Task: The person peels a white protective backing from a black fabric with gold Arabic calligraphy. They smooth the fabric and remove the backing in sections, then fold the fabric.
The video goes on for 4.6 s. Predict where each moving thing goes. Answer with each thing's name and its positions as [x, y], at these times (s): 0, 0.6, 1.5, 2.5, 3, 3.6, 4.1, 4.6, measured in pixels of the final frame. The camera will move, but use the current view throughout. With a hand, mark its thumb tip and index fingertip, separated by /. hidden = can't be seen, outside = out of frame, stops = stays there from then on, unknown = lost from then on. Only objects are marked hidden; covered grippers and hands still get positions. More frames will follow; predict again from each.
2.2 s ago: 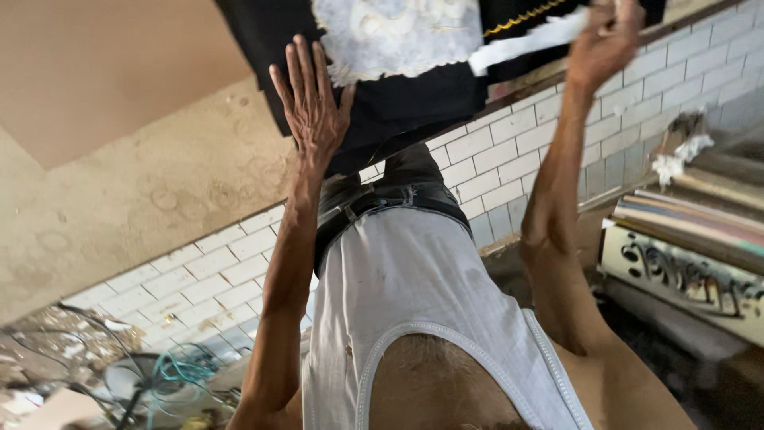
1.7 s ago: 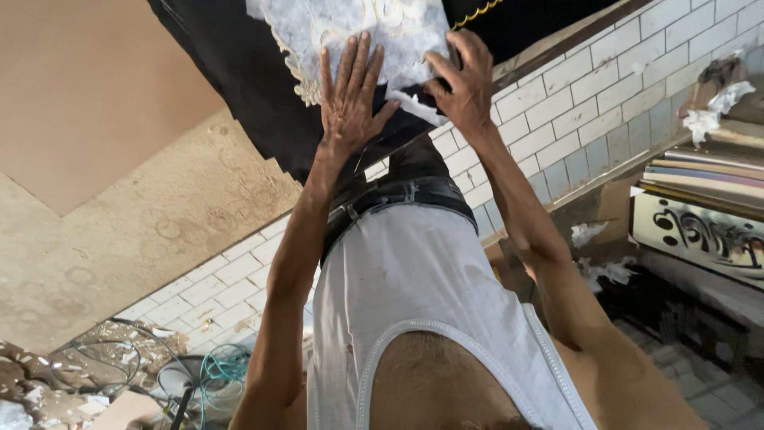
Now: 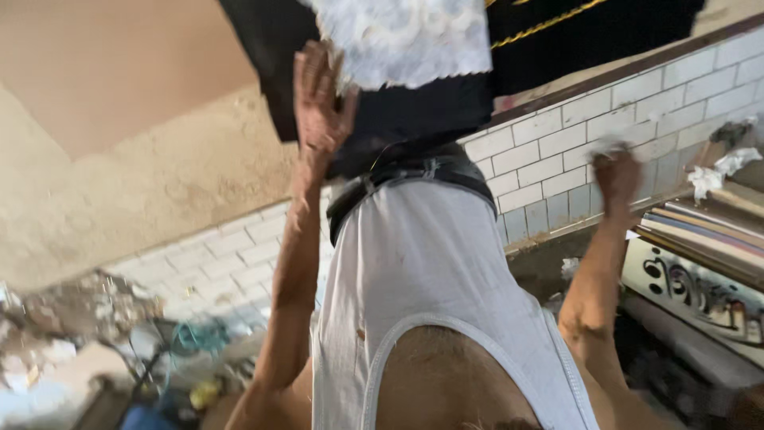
black fabric with gold calligraphy: [382, 66] [369, 34] [372, 69] outside outside outside stops
black fabric with gold calligraphy: hidden hidden hidden [351, 58] [351, 58] [351, 58] [351, 58] [370, 34]
wide white backing piece: hidden hidden hidden [271, 59] [271, 59] [273, 81] [291, 47] [292, 45]
left hand: [356, 85]/[343, 50] [318, 104]/[285, 89] [317, 133]/[297, 109] [347, 77]/[317, 47] [328, 86]/[277, 49] [317, 91]/[264, 56] [334, 75]/[276, 56] [361, 85]/[294, 57]
right hand: [599, 145]/[602, 139] [374, 75]/[366, 41] [370, 122]/[347, 84] outside [723, 5]/outside [344, 99]/[324, 59] [344, 53]/[361, 51] [348, 60]/[356, 58]

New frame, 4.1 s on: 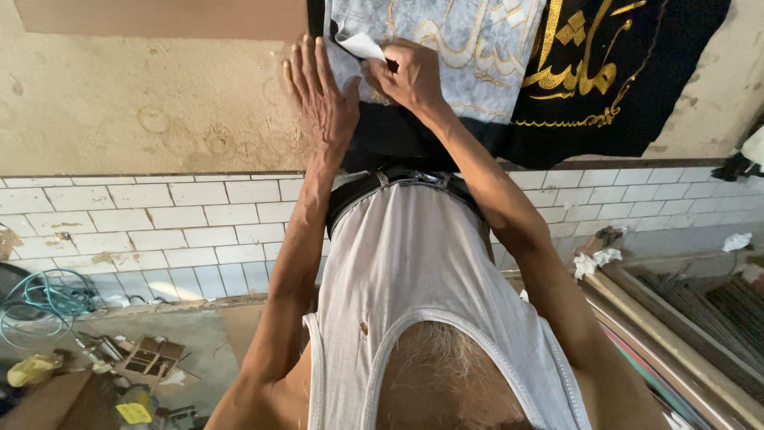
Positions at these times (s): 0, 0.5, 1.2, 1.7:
black fabric with gold calligraphy: [436, 60] [434, 64] [473, 47] [428, 58]
wide white backing piece: [361, 43] [370, 44] [453, 29] [345, 64]
left hand: [360, 75]/[317, 37] [384, 94]/[336, 47] [426, 64]/[391, 33] [349, 83]/[326, 43]
right hand: [373, 59]/[388, 64] [378, 68]/[384, 69] [437, 46]/[448, 57] [356, 66]/[363, 56]

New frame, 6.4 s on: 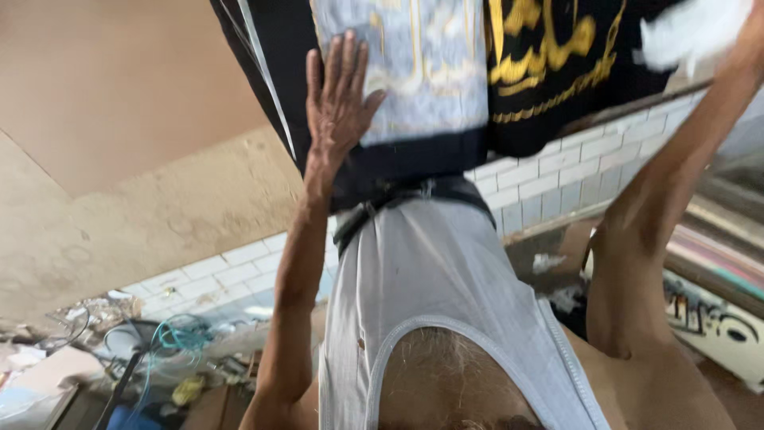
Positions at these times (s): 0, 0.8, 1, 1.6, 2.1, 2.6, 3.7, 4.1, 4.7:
black fabric with gold calligraphy: [573, 60] [573, 60] [573, 60] [573, 60] [573, 60] [573, 60] [533, 78] [481, 126] [481, 126]
black fabric with gold calligraphy: [394, 78] [394, 78] [394, 78] [394, 78] [394, 78] [394, 78] [358, 141] [355, 161] [357, 159]
narrow white backing strip: [424, 129] [445, 110] [446, 109] [573, 103] [493, 105] [493, 108] hidden hidden hidden
left hand: [386, 94]/[364, 45] [363, 138]/[348, 96] [366, 136]/[352, 95] [361, 140]/[345, 96] [410, 137]/[417, 92] [406, 146]/[411, 107] [309, 178]/[273, 162] [307, 183]/[281, 174] [310, 163]/[286, 162]
right hand: [698, 40]/[734, 12] [375, 126]/[368, 111] [376, 112]/[370, 107] [622, 87]/[619, 95] [428, 126]/[437, 116] [515, 104]/[516, 111] [587, 99]/[614, 78] [354, 175]/[343, 154] [313, 147]/[326, 148]

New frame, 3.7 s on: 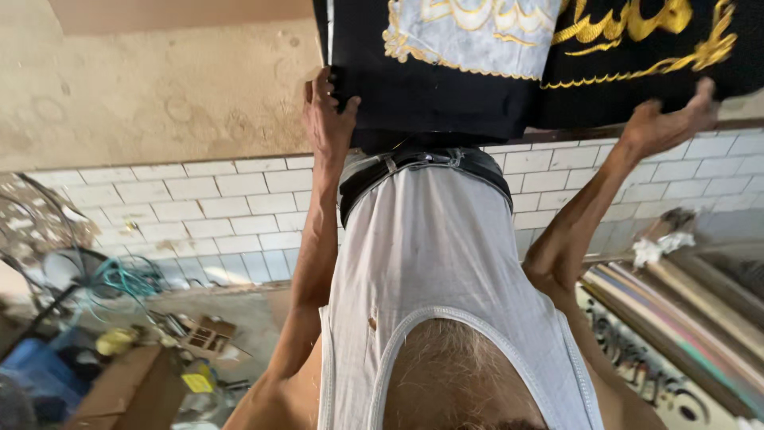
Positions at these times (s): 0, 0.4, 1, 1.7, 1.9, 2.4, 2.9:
black fabric with gold calligraphy: [639, 50] [621, 37] [621, 37] hidden hidden hidden hidden
black fabric with gold calligraphy: [442, 54] [441, 63] [450, 55] [663, 61] [641, 73] [659, 37] [659, 37]
wide white backing piece: hidden hidden hidden [361, 27] [361, 27] [361, 27] [385, 23]
left hand: [358, 102]/[327, 69] [353, 109]/[331, 87] [367, 83]/[339, 76] [360, 64]/[330, 24] [348, 76]/[326, 26] [353, 44]/[332, 36] [401, 57]/[369, 10]
right hand: [674, 100]/[714, 80] [416, 104]/[417, 70] [380, 59]/[391, 68] outside [745, 82]/outside [404, 81]/[410, 41] [393, 50]/[392, 32]

